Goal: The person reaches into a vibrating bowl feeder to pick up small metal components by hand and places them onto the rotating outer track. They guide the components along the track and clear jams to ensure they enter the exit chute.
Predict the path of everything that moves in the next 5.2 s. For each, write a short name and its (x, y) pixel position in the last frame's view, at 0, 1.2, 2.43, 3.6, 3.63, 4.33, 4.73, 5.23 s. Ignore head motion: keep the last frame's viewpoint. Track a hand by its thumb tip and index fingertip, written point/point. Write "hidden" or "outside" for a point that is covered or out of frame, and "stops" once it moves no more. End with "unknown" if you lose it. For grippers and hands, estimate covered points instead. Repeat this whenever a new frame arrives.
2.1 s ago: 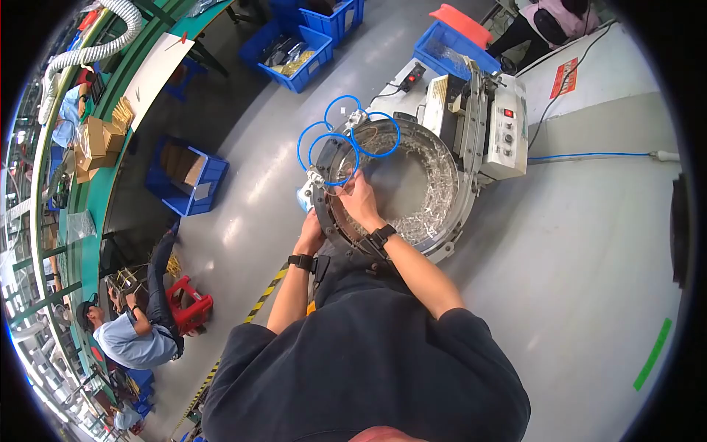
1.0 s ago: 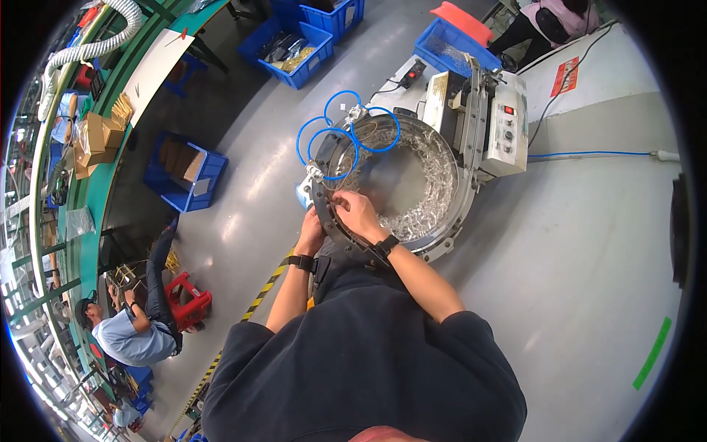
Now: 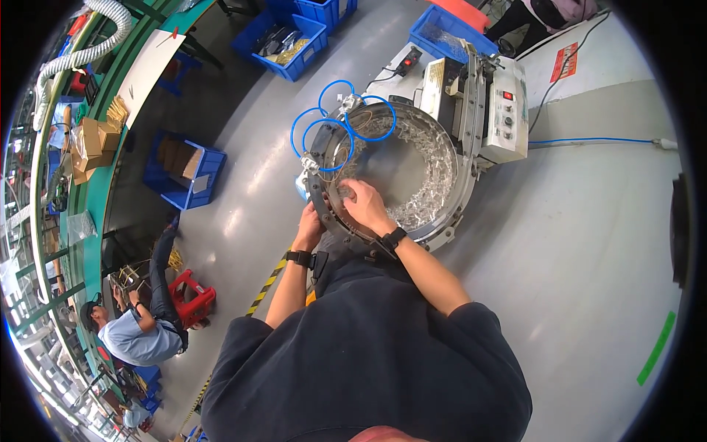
small silver metal component: hidden hidden (398, 225) (352, 200) (352, 199) hidden hidden hidden
left hand: (327, 200)/(330, 197) (334, 217)/(337, 220) (343, 236)/(347, 236) (315, 211)/(322, 210) (314, 209)/(320, 208) (312, 201)/(318, 204) (307, 212)/(313, 208) (315, 208)/(322, 203)
right hand: (347, 197)/(344, 189) (357, 219)/(349, 221) (402, 227)/(398, 224) (351, 204)/(352, 189) (352, 204)/(352, 190) (358, 179)/(363, 168) (347, 181)/(349, 173) (371, 159)/(369, 150)

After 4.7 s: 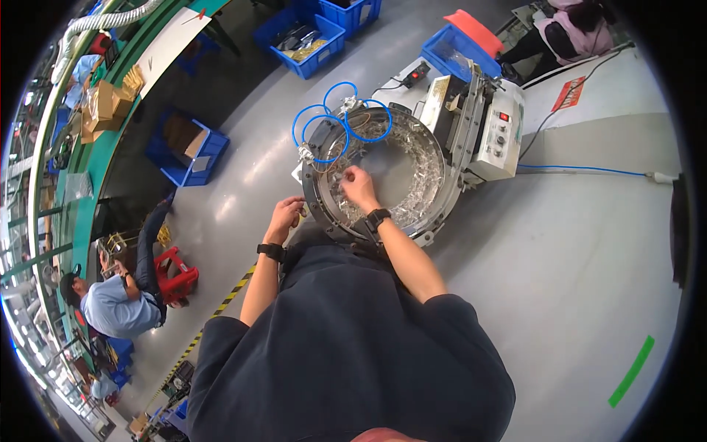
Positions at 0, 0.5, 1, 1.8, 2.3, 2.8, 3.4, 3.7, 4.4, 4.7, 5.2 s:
left hand: (299, 203)/(306, 200) (308, 200)/(315, 197) (319, 195)/(327, 192) (319, 195)/(325, 194) (318, 192)/(324, 193) (317, 191)/(326, 188) (316, 188)/(325, 183) (316, 188)/(325, 186) (319, 191)/(323, 194) stops
right hand: (341, 180)/(343, 172) (365, 163)/(365, 155) (335, 181)/(336, 172) (347, 191)/(349, 181) (349, 184)/(354, 173) (331, 188)/(331, 183) (331, 186)/(330, 176) (330, 187)/(328, 180) (327, 195)/(328, 190) (328, 195)/(330, 191) (342, 188)/(344, 181)

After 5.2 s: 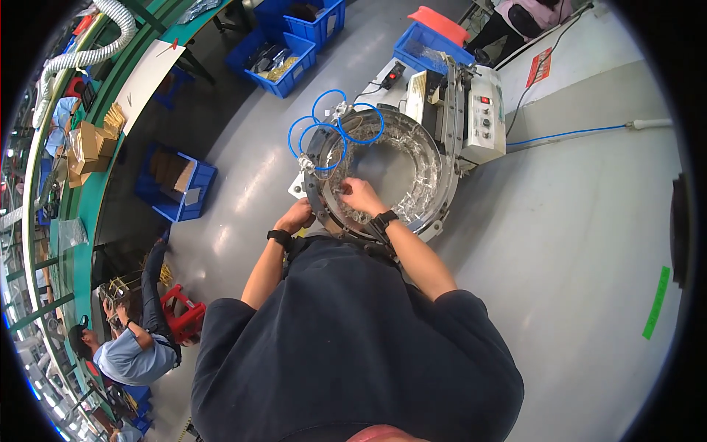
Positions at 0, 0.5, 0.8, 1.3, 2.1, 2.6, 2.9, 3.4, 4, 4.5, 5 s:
small silver metal component: (341, 190) (362, 162) (367, 157) (367, 152) hidden hidden hidden hidden hidden hidden hidden
left hand: (319, 205)/(328, 204) (319, 204)/(329, 202) (320, 205)/(329, 203) (320, 205)/(330, 203) (320, 204)/(330, 201) (320, 200)/(326, 196) (321, 198)/(328, 190) (319, 197)/(326, 196) (319, 202)/(324, 204) (320, 203)/(323, 206) (325, 212)/(327, 214)
right hand: (343, 194)/(343, 187) (365, 161)/(364, 161) (372, 147)/(367, 148) (373, 139)/(360, 136) (365, 130)/(343, 134) (365, 148)/(351, 148) (340, 186)/(339, 178) (331, 196)/(330, 189) (333, 201)/(332, 197) stops

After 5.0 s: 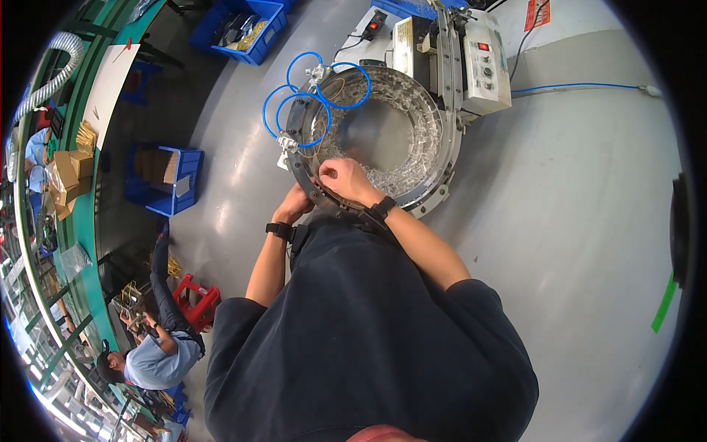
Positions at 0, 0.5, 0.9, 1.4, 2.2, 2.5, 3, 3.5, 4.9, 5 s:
right hand: (323, 177)/(325, 174) (324, 178)/(323, 175) (317, 173)/(318, 174) (323, 174)/(324, 171) (325, 179)/(325, 176) (337, 171)/(339, 167) (326, 178)/(326, 176) (317, 171)/(318, 170) stops

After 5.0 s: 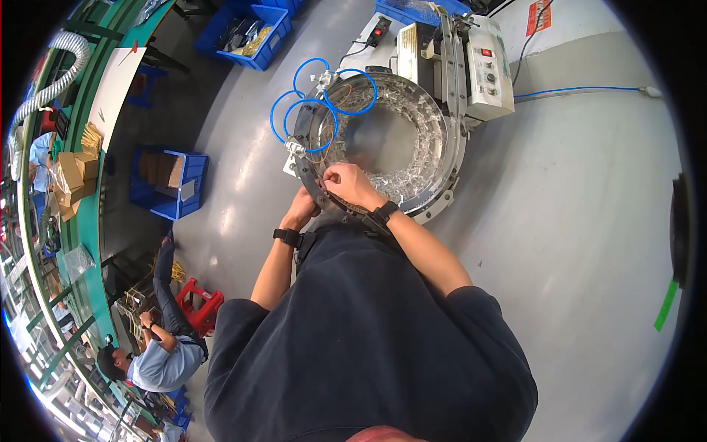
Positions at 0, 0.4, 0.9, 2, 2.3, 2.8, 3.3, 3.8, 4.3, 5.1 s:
left hand: (322, 186)/(325, 189) (319, 185)/(325, 184) (317, 179)/(320, 182) (319, 189)/(323, 190) (316, 186)/(322, 182) (318, 188)/(324, 183) (322, 187)/(325, 183) (341, 206)/(345, 204) (345, 207)/(353, 207) (346, 206)/(351, 208)
right hand: (327, 181)/(329, 178) (343, 166)/(346, 162) (347, 177)/(345, 173) (328, 181)/(327, 177) (336, 176)/(334, 172) (334, 180)/(329, 175) (335, 185)/(330, 182) (353, 194)/(348, 193) (366, 187)/(362, 183) (359, 175)/(355, 171)

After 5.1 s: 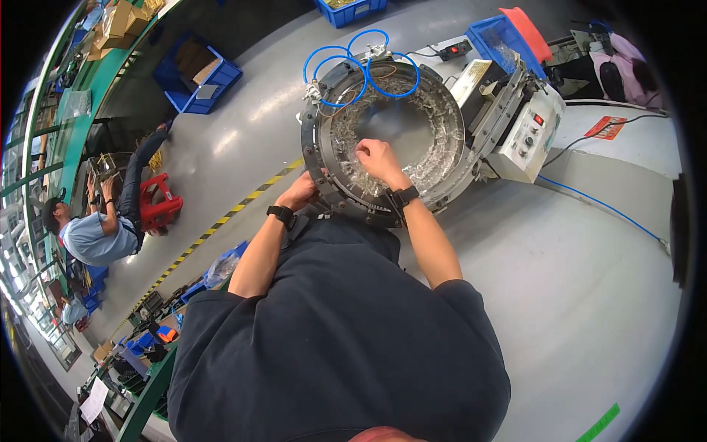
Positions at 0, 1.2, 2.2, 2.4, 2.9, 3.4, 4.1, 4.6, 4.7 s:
left hand: (329, 175)/(332, 180) (316, 152)/(323, 152) (316, 156)/(321, 159) (317, 155)/(322, 157) (318, 158)/(322, 160) (319, 147)/(327, 141) (318, 148)/(326, 139) (319, 138)/(326, 141) (318, 140)/(324, 143)
right hand: (357, 154)/(355, 149) (342, 129)/(351, 121) (366, 97)/(358, 90) (372, 94)/(366, 84) (374, 96)/(367, 84) (376, 98)/(369, 86) (364, 119)/(361, 109) (338, 138)/(339, 129) (339, 137)/(339, 128)

